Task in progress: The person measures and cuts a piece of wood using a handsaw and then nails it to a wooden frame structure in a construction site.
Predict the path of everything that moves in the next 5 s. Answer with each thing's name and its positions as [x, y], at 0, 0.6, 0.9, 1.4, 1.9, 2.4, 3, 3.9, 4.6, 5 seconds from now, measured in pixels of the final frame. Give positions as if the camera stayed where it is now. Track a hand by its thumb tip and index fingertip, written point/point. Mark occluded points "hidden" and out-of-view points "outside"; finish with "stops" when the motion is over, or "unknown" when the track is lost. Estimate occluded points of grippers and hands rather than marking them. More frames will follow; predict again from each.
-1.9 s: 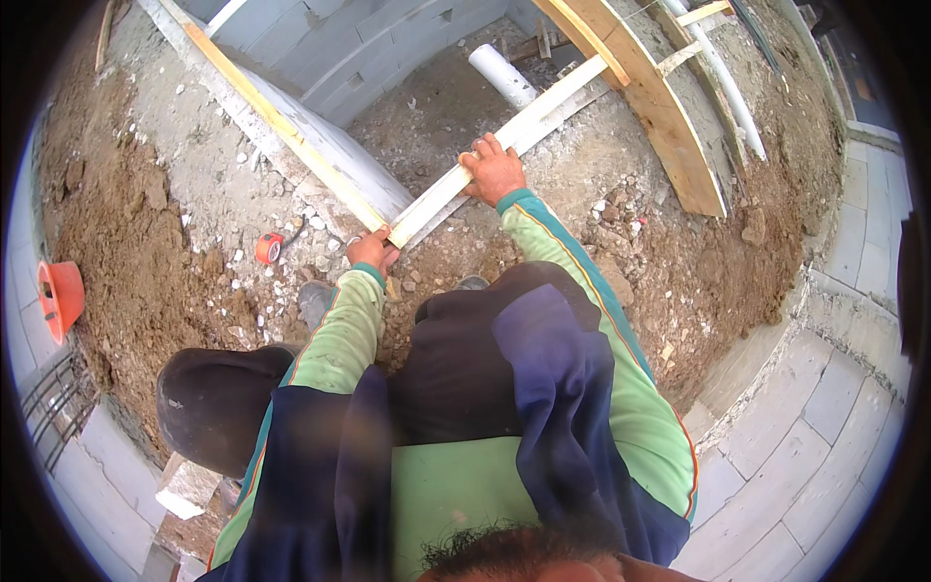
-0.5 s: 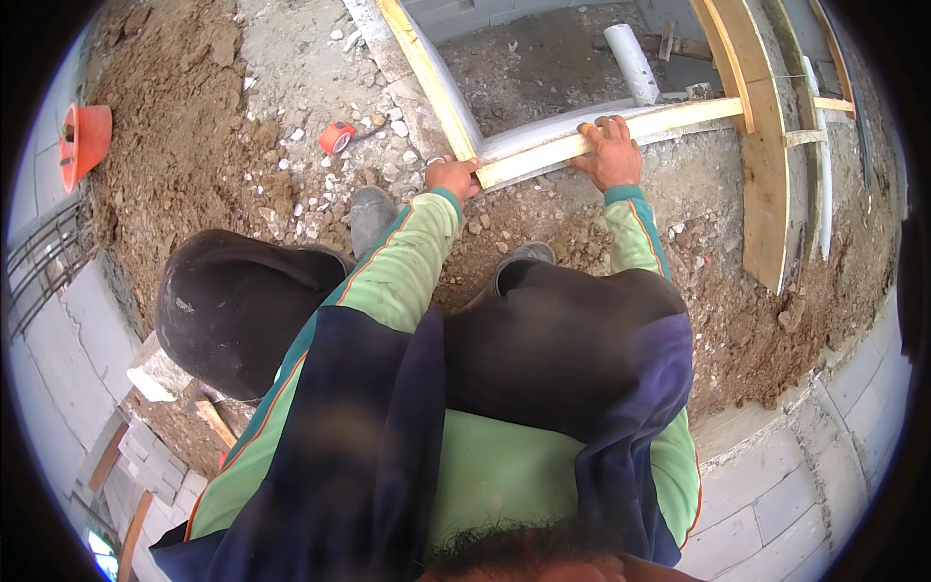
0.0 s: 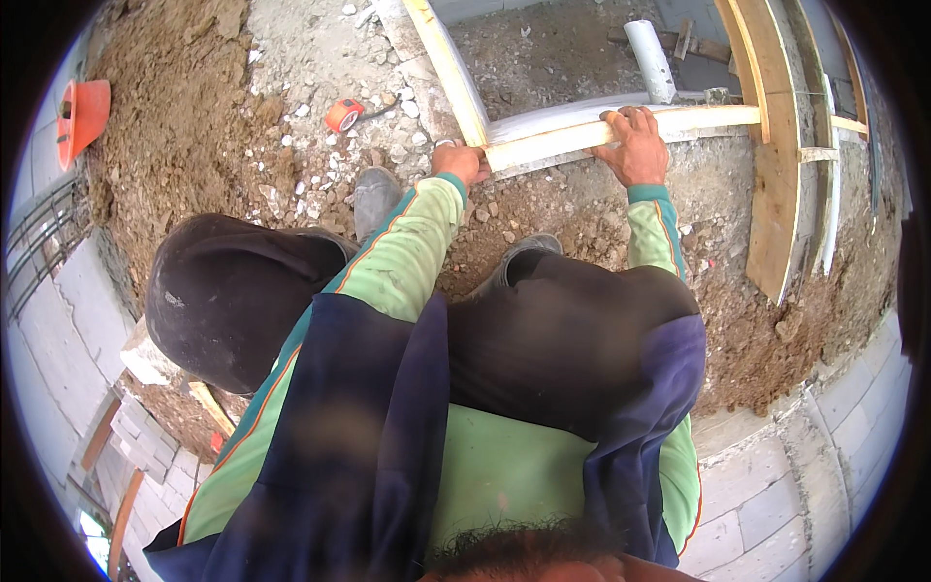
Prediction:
long pale wooden batten: [626, 127] [620, 128] [622, 128] [618, 126] [649, 114] [651, 111] [638, 100] stops
left hand: [484, 147]/[480, 148] [480, 151]/[476, 150] [476, 151]/[471, 151] [476, 154]/[467, 156] [500, 144]/[483, 148] [505, 144]/[485, 146] [494, 140]/[474, 146] [483, 137]/[477, 148] [493, 134]/[479, 143] [500, 143]/[481, 152]
right hand: [596, 151]/[608, 117] [587, 147]/[604, 115] [587, 150]/[602, 117] [578, 148]/[594, 117] [597, 135]/[609, 107] [602, 130]/[611, 106] [594, 121]/[602, 97] [585, 128]/[598, 99] [592, 129]/[604, 100] [594, 134]/[605, 106]

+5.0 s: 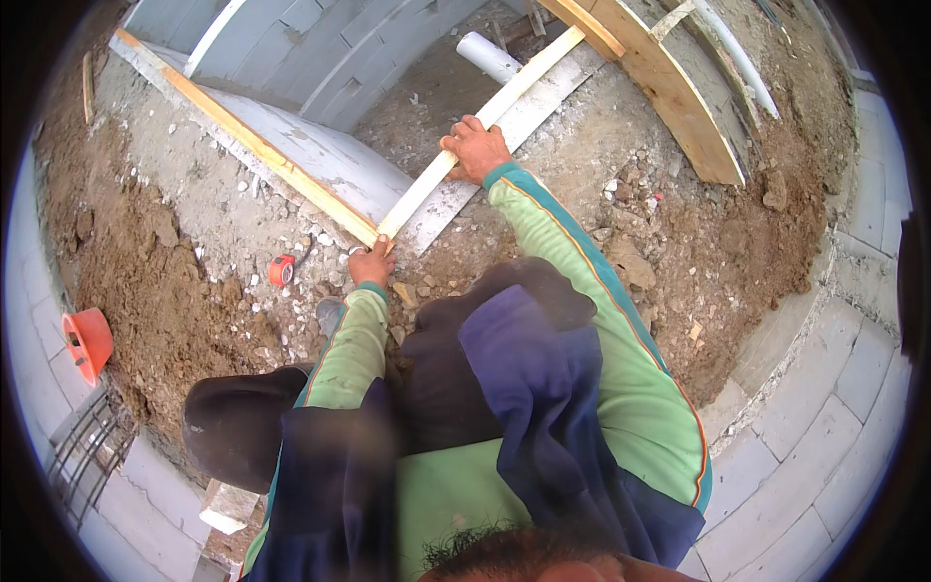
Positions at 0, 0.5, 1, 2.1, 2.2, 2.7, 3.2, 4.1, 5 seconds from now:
long pale wooden batten: [476, 127] [482, 119] [478, 120] [481, 122] [482, 119] [497, 117] [500, 115] [467, 127] [479, 144]
left hand: [385, 233]/[380, 246] [384, 222]/[379, 236] [384, 230]/[378, 244] [382, 225]/[380, 237] [383, 227]/[379, 238] [388, 227]/[383, 243] [394, 233]/[388, 246] [370, 238]/[361, 249] [383, 250]/[370, 262]

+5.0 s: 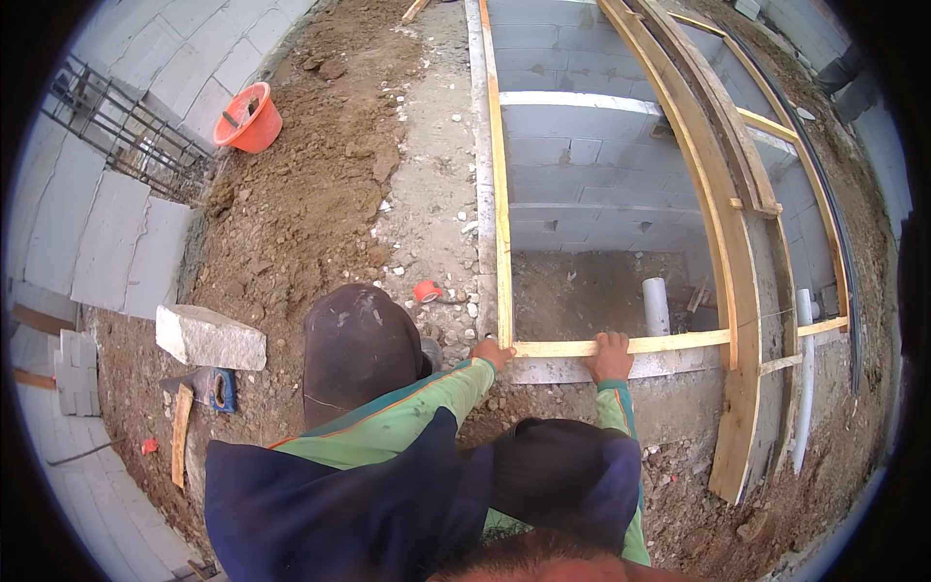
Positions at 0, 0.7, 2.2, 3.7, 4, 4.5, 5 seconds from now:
long pale wooden batten: [623, 346] [616, 372] [587, 342] [638, 336] [631, 331] [617, 335] [614, 335]
right hand: [585, 360]/[599, 339] [590, 374]/[600, 351] [575, 355]/[586, 337] [596, 345]/[601, 329] [597, 345]/[599, 330] [585, 348]/[592, 330] [584, 351]/[592, 332]

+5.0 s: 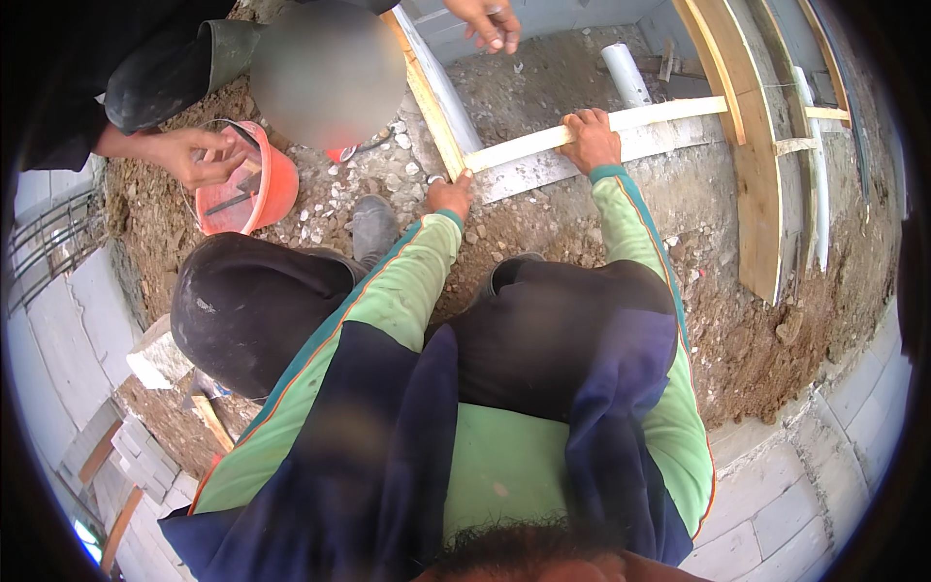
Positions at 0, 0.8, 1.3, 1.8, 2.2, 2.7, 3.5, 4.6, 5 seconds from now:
long pale wooden batten: [599, 124] [603, 125] [596, 128] [606, 138] [609, 139] [634, 175] stops
black and orange pincers: [228, 202] [228, 202] [228, 202] [228, 202] [228, 202] [213, 210] [174, 290] stops
left hand: [470, 171]/[457, 176] [473, 169]/[465, 179] [468, 175]/[457, 184] [307, 281]/[298, 254] [209, 223]/[213, 212] [171, 255]/[172, 243] [133, 336]/[129, 337] [142, 327]/[132, 325] [139, 328]/[129, 326]
right hand: [563, 149]/[566, 123] [563, 151]/[568, 121] [561, 154]/[566, 124] [558, 168]/[560, 137] [563, 197]/[561, 185] [213, 229]/[211, 223] [221, 191]/[227, 189] [232, 198]/[227, 194] [231, 208]/[231, 197]

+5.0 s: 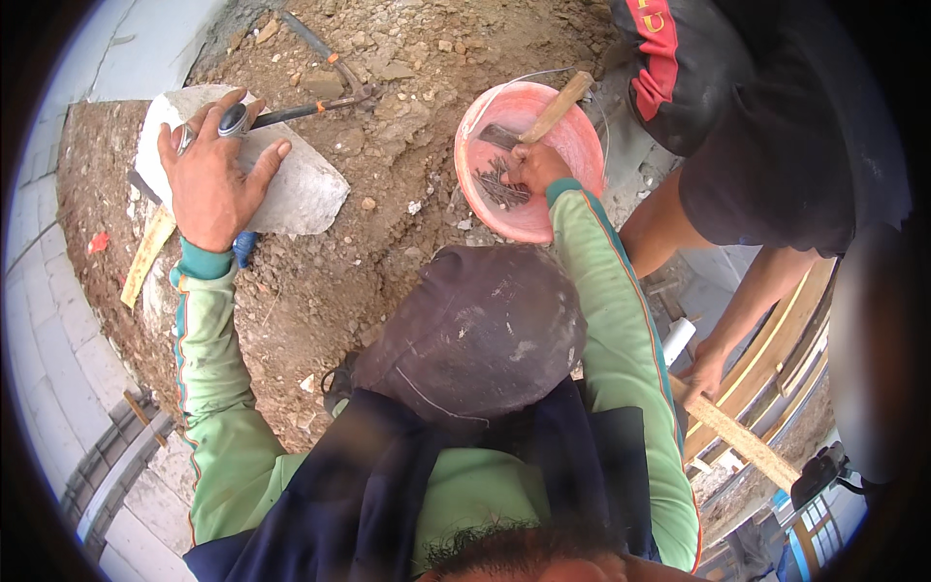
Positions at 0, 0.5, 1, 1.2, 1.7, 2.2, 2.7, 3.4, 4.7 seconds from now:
wooden-handled hammer: [551, 112] [534, 110] hidden hidden hidden hidden hidden hidden outside
left hand: [276, 144]/[255, 109] [274, 160]/[257, 116] [309, 160]/[283, 115] [331, 162]/[303, 116] [280, 188]/[241, 91] unknown
right hand: [509, 180]/[517, 170] [514, 140]/[524, 142] [552, 188]/[553, 178] [581, 207]/[583, 196] [682, 358]/[691, 352] unknown

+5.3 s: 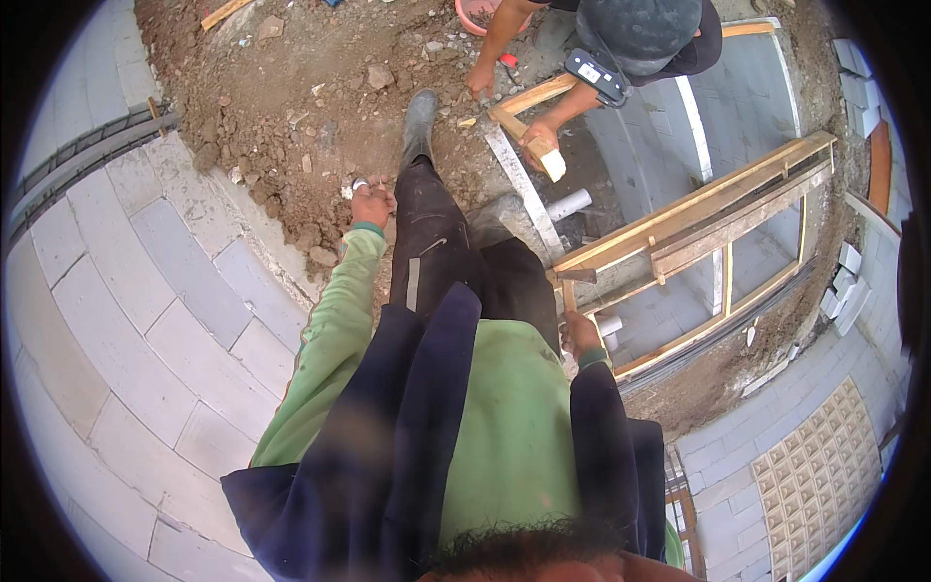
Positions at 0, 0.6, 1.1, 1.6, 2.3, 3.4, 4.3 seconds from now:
long pale wooden batten: [527, 138] [527, 138] [527, 138] [494, 105] [491, 102] [489, 99] [562, 97]
wooden-handled hammer: [569, 292] [537, 265] [462, 164] [458, 69] [462, 70] [463, 66] [523, 178]
left hand: [380, 179]/[382, 177] [416, 145]/[420, 143] [423, 144]/[428, 147] [484, 103]/[491, 127] [487, 95]/[495, 110] [488, 96]/[492, 108] [424, 134]/[432, 140]
right hand: [563, 307]/[558, 314] [535, 279]/[536, 287] [460, 185]/[471, 178] [461, 74]/[472, 71] [465, 74]/[475, 75] [466, 70]/[475, 74] [521, 198]/[527, 193]

